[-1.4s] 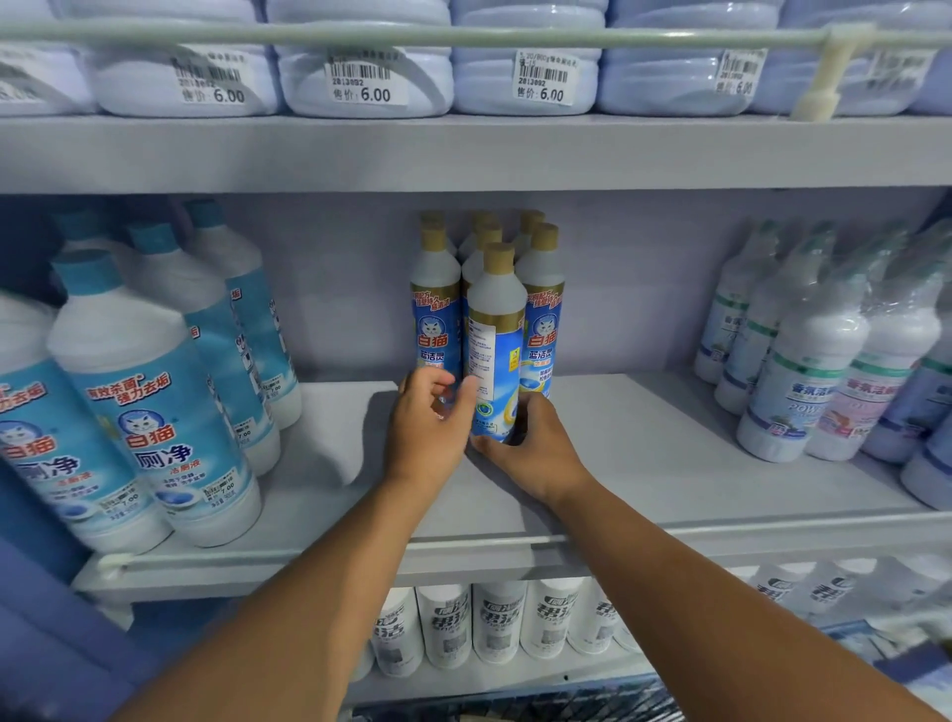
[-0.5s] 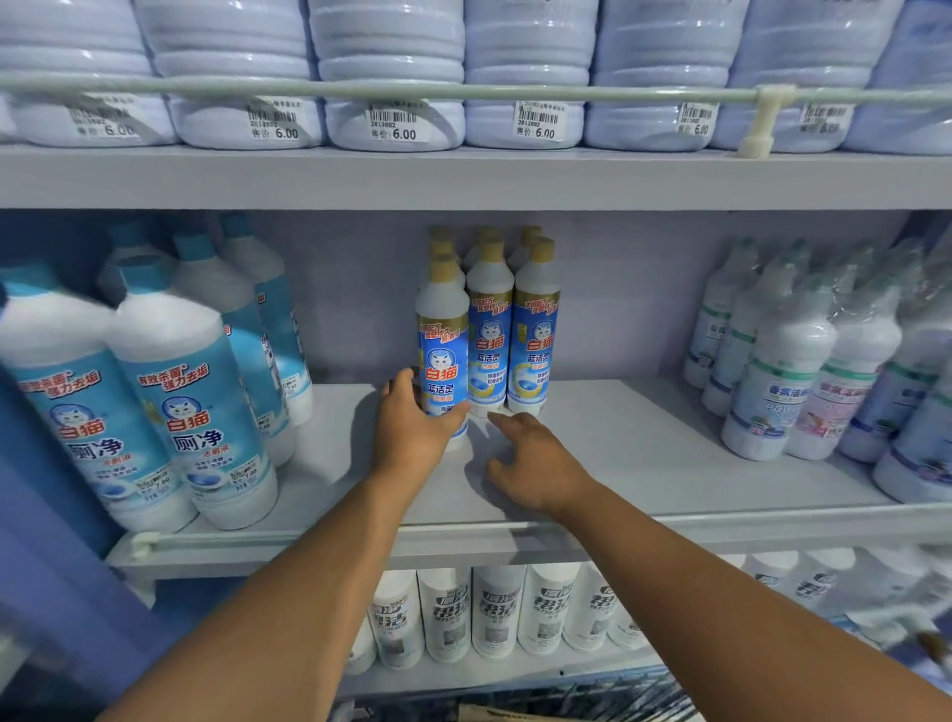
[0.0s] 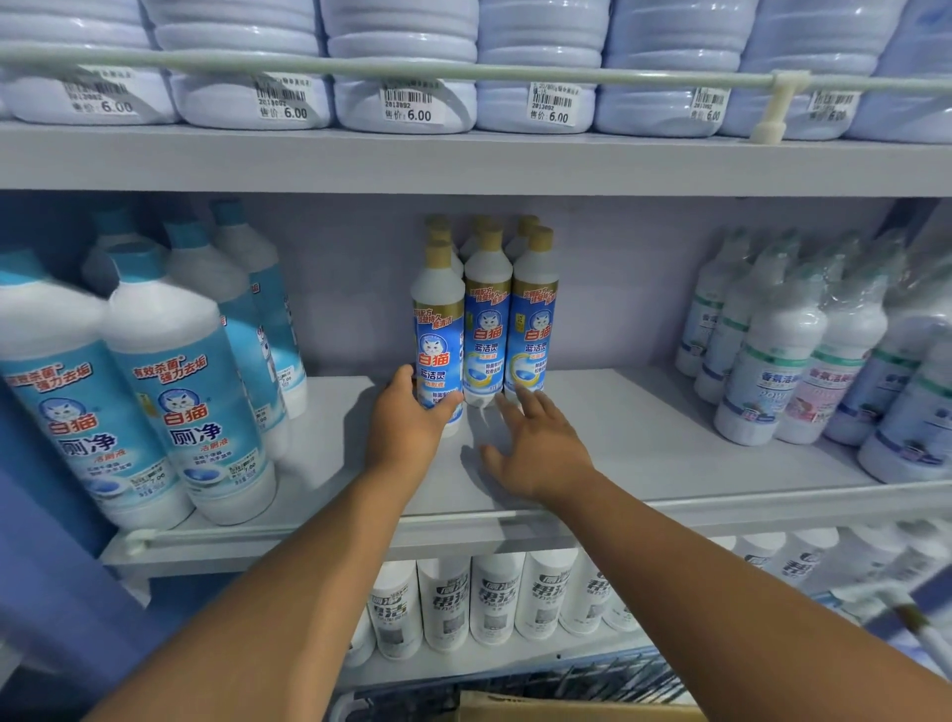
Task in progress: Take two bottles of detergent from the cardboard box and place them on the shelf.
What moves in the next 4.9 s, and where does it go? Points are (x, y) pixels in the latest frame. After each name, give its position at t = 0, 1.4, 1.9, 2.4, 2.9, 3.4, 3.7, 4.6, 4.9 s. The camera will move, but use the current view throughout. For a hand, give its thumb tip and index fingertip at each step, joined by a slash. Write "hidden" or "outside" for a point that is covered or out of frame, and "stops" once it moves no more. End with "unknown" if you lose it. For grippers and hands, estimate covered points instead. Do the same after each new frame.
blue-label detergent bottle with gold cap: hidden outside outside outside outside outside outside outside (623, 694)
blue-label detergent bottle with gold cap: hidden outside outside outside outside outside outside outside (682, 666)
left hand: (462, 395)/(429, 381) outside outside outside outside outside outside outside outside
right hand: (481, 441)/(502, 388) outside outside outside outside outside outside outside outside

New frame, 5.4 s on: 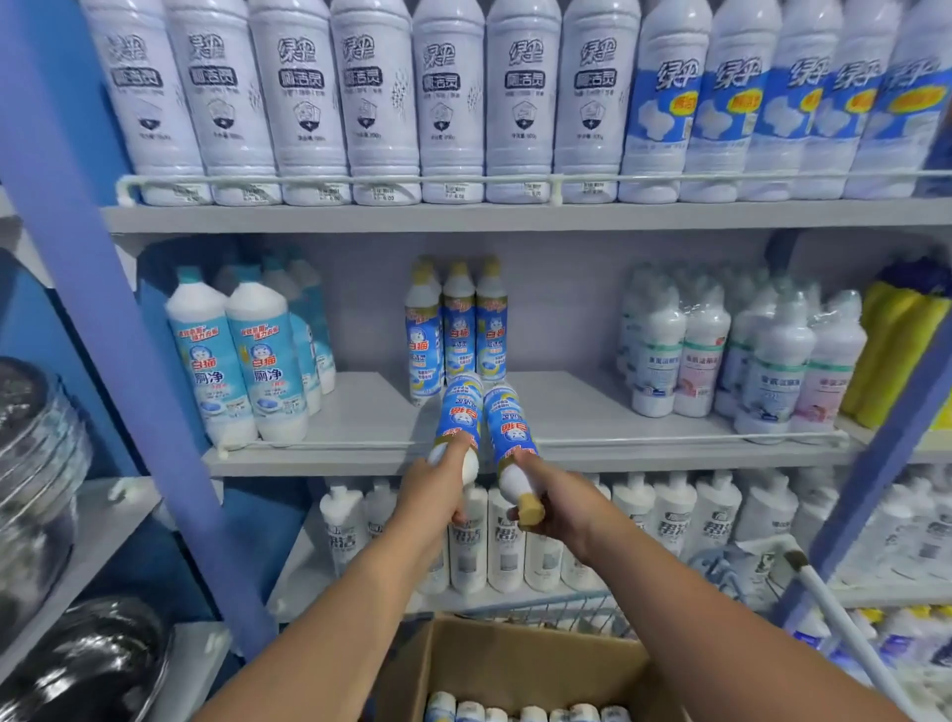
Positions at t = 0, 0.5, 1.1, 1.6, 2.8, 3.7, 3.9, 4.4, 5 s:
blue-label detergent bottle with gold cap: (458, 424) (444, 418) (449, 414) (450, 398) (464, 354) (460, 349) stops
blue-label detergent bottle with gold cap: (510, 442) (486, 419) (487, 415) (494, 398) (503, 352) (497, 346) stops
left hand: (464, 432)/(470, 458) (444, 415)/(443, 447) (456, 481)/(458, 405) (467, 436)/(459, 378) (474, 406)/(461, 379) (464, 406)/(452, 391) (467, 404)/(449, 391) (468, 400)/(453, 385) (471, 388)/(438, 381)
right hand: (510, 452)/(508, 476) (480, 409)/(478, 446) (479, 476)/(481, 410) (479, 421)/(488, 380) (487, 402)/(496, 372) (484, 392)/(496, 372) stops

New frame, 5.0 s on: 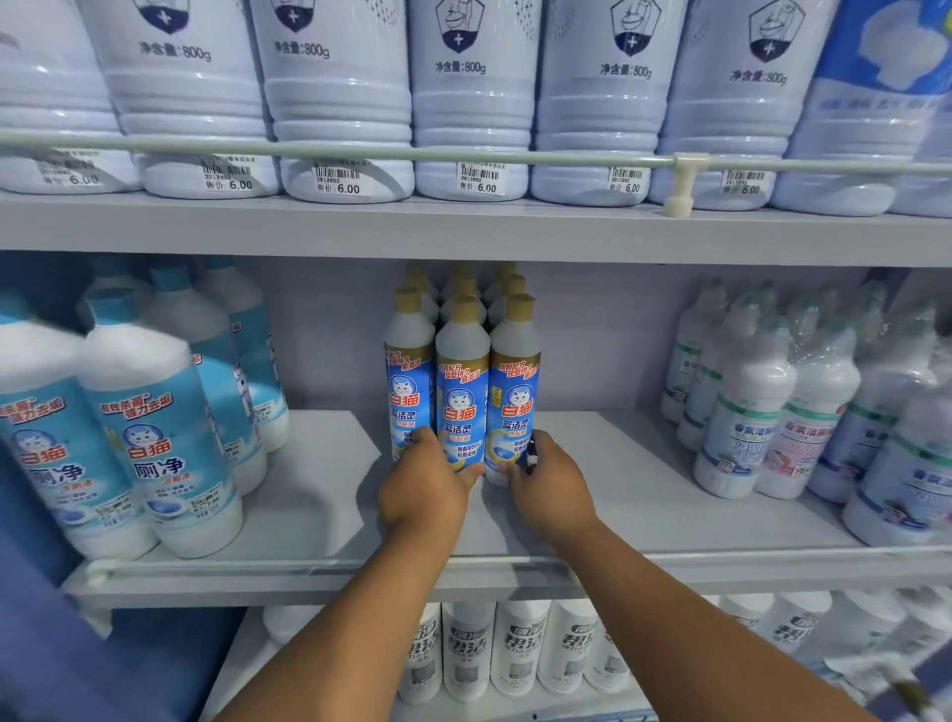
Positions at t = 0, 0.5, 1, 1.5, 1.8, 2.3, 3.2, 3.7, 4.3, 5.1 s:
left hand: (481, 460)/(433, 447) (478, 449)/(432, 440) (410, 441)/(378, 414) (420, 455)/(405, 427) (440, 451)/(404, 423) (408, 458)/(395, 458) outside/(497, 669) outside outside outside
right hand: (503, 455)/(520, 436) (497, 447)/(512, 429) (494, 449)/(511, 423) (493, 450)/(514, 433) (492, 450)/(513, 432) (502, 458)/(528, 451) outside/(647, 682) outside outside outside

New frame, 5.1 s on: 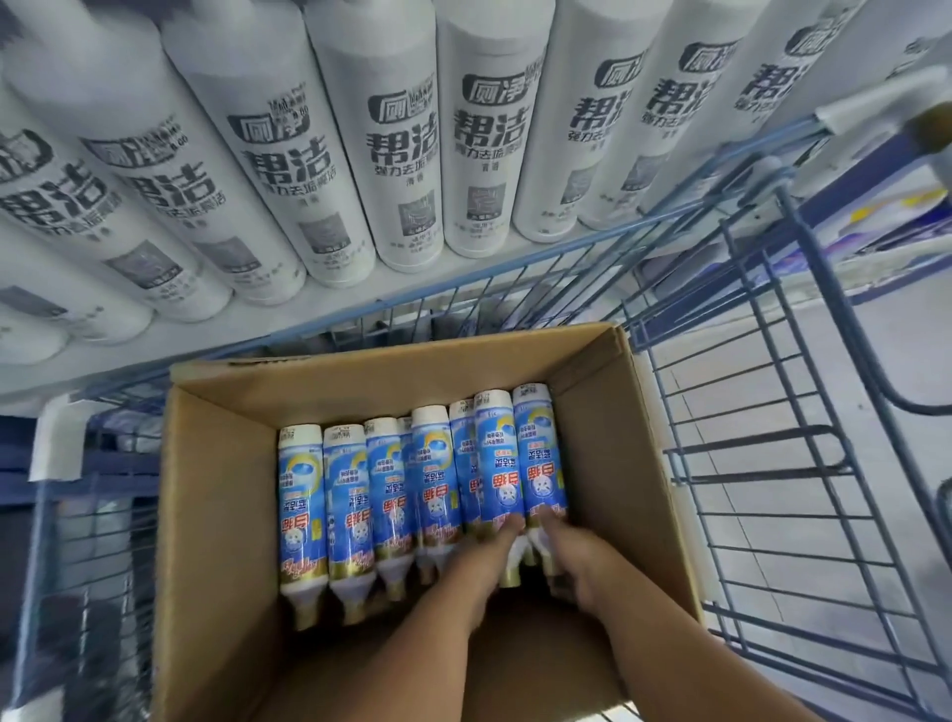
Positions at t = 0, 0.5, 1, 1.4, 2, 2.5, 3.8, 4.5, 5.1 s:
blue-label detergent bottle with gold cap: (500, 473) (485, 493) (421, 577) hidden hidden hidden hidden hidden hidden
blue-label detergent bottle with gold cap: (540, 466) (534, 489) (507, 563) outside hidden hidden hidden hidden hidden
left hand: (522, 509)/(497, 523) (497, 492)/(481, 530) (422, 586)/(447, 642) unknown
right hand: (539, 506)/(534, 535) (511, 503)/(509, 523) (481, 584)/(479, 589) outside unknown

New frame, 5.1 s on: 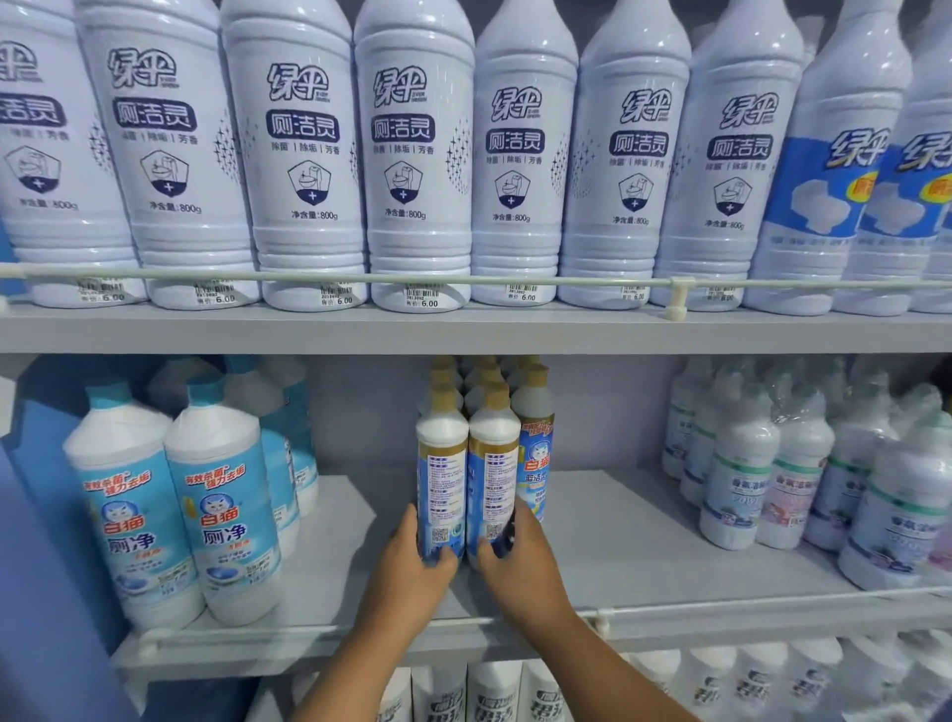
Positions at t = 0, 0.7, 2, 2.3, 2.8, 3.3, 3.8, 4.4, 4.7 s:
left hand: (452, 554)/(441, 507) (454, 557)/(434, 518) (455, 549)/(431, 517) (453, 550)/(423, 523) (454, 545)/(426, 515) (458, 546)/(412, 504) (505, 698)/(472, 615) outside outside
right hand: (480, 536)/(482, 495) (473, 547)/(492, 502) (469, 542)/(485, 502) (470, 539)/(486, 502) (469, 540)/(491, 508) (467, 545)/(495, 509) (589, 718)/(601, 627) outside outside

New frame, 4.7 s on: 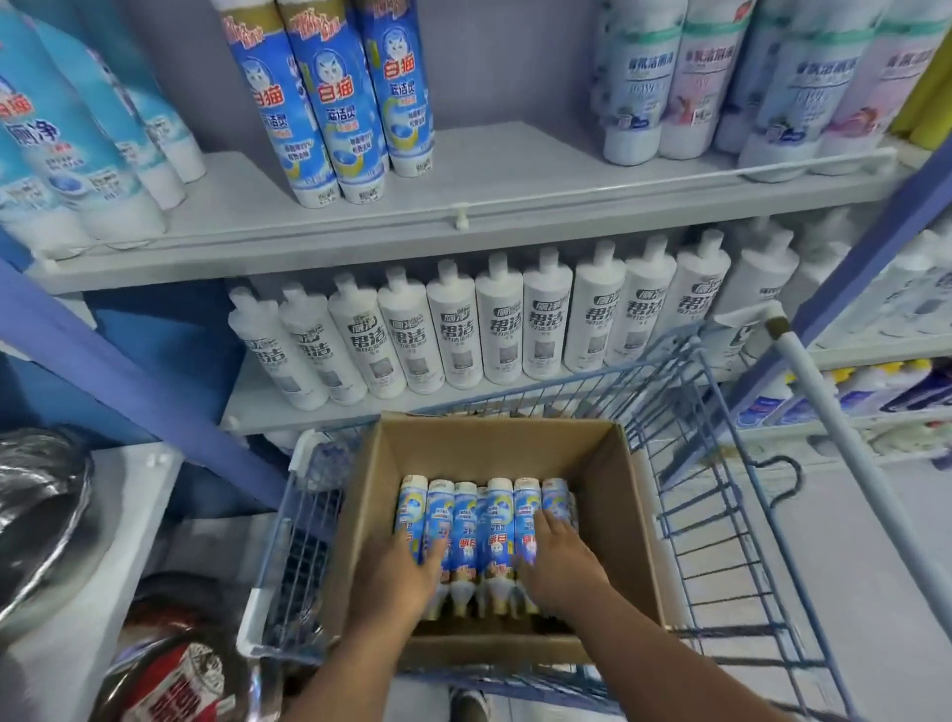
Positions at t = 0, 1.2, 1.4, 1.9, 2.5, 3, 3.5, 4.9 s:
blue-label detergent bottle with gold cap: (409, 518) (401, 496) (403, 489) (412, 498) (436, 531) (389, 521) (104, 211) outside
blue-label detergent bottle with gold cap: (437, 533) (431, 518) (435, 521) (450, 523) (489, 502) (503, 395) (378, 216) (351, 76)
left hand: (441, 531)/(419, 544) (401, 556)/(414, 584) (408, 541)/(425, 571) (428, 535)/(436, 562) (447, 520)/(457, 542) (411, 445)/(428, 484) (296, 262)/(328, 309) (307, 117)/(276, 76)
right hand: (512, 551)/(540, 505) (427, 560)/(428, 567) (426, 550)/(437, 569) (448, 530)/(456, 554) (489, 515)/(484, 541) (523, 421)/(496, 473) (403, 233)/(383, 295) (328, 112)/(334, 53)

